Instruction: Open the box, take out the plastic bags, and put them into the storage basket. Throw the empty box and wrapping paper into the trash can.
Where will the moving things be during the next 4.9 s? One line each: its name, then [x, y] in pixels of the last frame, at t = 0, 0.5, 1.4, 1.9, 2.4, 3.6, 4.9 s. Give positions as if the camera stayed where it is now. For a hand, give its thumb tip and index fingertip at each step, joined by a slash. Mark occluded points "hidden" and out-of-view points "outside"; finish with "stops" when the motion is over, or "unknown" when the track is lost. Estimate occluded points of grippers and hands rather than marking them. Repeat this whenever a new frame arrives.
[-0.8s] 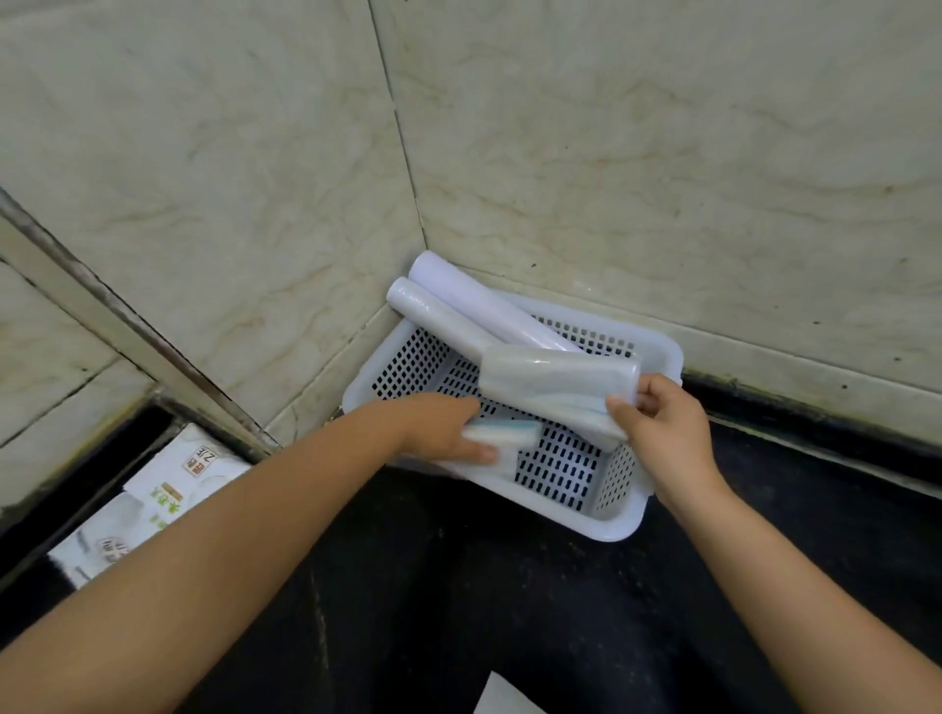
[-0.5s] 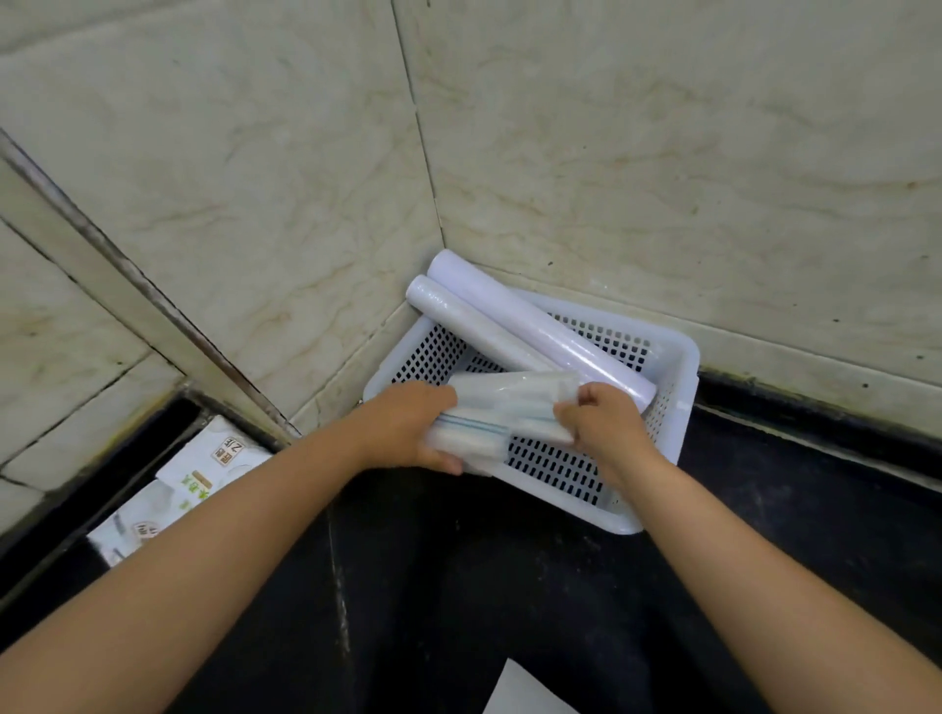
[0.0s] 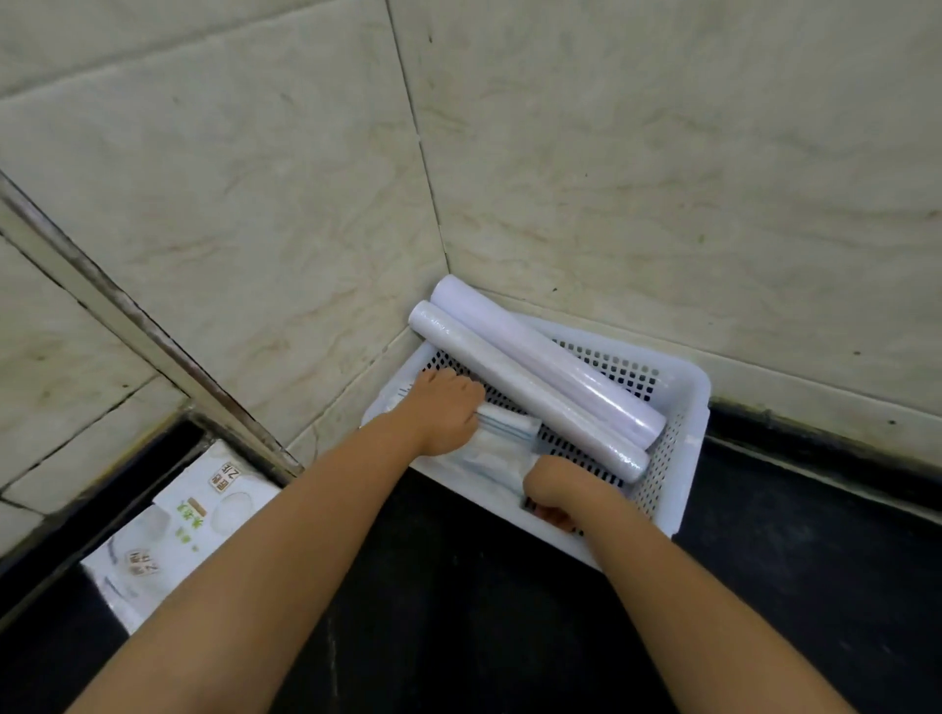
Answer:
folded bundle of translucent plastic bags: [497, 453] [512, 468] [524, 490] [532, 504] [532, 504] hidden hidden
blue-striped zip bags: [489, 427] [500, 463] [507, 486] [512, 501] [512, 501] hidden hidden
left hand: [467, 405]/[463, 405] [472, 435]/[481, 421] outside unknown
right hand: [531, 492]/[527, 516] [538, 481]/[557, 514] outside unknown

